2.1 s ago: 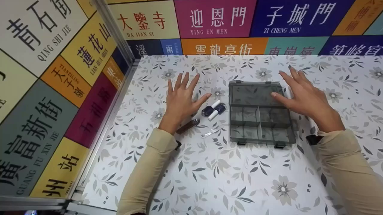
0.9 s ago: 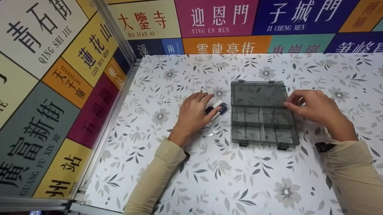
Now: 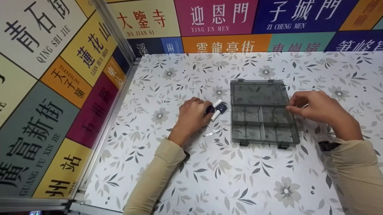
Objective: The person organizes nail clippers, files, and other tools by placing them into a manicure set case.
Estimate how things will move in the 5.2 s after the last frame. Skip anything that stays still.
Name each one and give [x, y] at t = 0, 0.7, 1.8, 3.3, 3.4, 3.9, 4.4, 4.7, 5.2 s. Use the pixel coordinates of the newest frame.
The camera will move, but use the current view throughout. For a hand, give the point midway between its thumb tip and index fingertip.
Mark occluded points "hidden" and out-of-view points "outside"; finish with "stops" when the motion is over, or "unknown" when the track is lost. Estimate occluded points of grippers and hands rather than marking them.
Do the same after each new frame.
dark purple nail polish bottle with white cap: [212, 107] [213, 108] [222, 104] [245, 114] stops
left hand: [215, 106] [213, 107] [222, 103] [242, 105] [241, 105] [230, 105] [224, 107] [226, 106] [227, 106]

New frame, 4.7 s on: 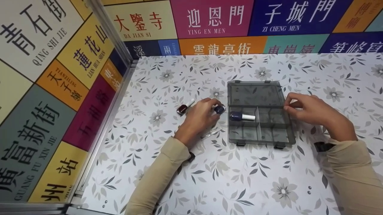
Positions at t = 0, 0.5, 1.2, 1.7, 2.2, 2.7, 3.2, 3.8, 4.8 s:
navy blue nail polish bottle with white cap: [218, 110] [218, 110] [218, 109] [220, 106] [228, 110] [233, 112] [242, 115] [245, 120] [244, 120]
left hand: [223, 108] [224, 107] [224, 105] [227, 103] [235, 108] [239, 111] [250, 113] [252, 114] [234, 108]

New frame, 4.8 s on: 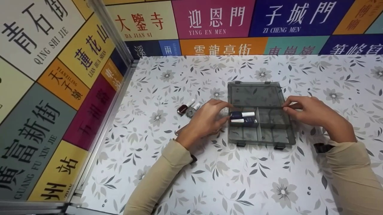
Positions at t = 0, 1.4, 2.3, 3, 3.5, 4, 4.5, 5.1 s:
grey nail polish bottle with white cap: [192, 110] [194, 109] [195, 110] [198, 110] [203, 110] [212, 110] [223, 116] [234, 116]
left hand: [234, 109] [198, 105] [200, 108] [202, 111] [207, 109] [216, 109] [227, 115] [238, 114]

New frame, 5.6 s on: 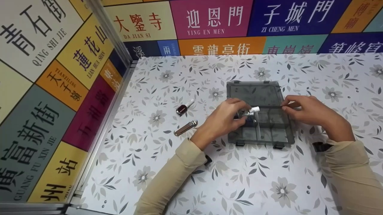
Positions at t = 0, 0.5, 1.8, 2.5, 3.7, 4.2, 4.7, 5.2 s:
grey nail polish bottle with white cap: [247, 112] [259, 111] [266, 116] [269, 118] stops
left hand: [251, 110] [263, 110] [270, 110] [259, 111] [221, 105] [204, 101] [193, 102] [190, 105]

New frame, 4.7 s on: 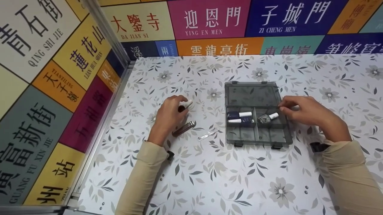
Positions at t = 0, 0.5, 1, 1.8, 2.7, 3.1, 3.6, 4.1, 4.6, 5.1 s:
dark red nail polish bottle with white cap: [184, 107] [183, 108] [183, 108] [193, 105] [215, 109] [226, 110] [239, 113] [250, 115] [260, 117] [266, 118]
left hand: [191, 103] [188, 105] [188, 106] [197, 104] [218, 108] [228, 110] [241, 113] [252, 114] [261, 116] [267, 116]

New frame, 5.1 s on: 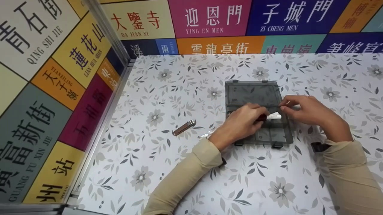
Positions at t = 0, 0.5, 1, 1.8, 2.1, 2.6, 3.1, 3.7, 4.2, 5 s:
left hand: [267, 116] [273, 117] [271, 117] [254, 117] [245, 116] [234, 118] [221, 119] [209, 120] [198, 119] [195, 122]

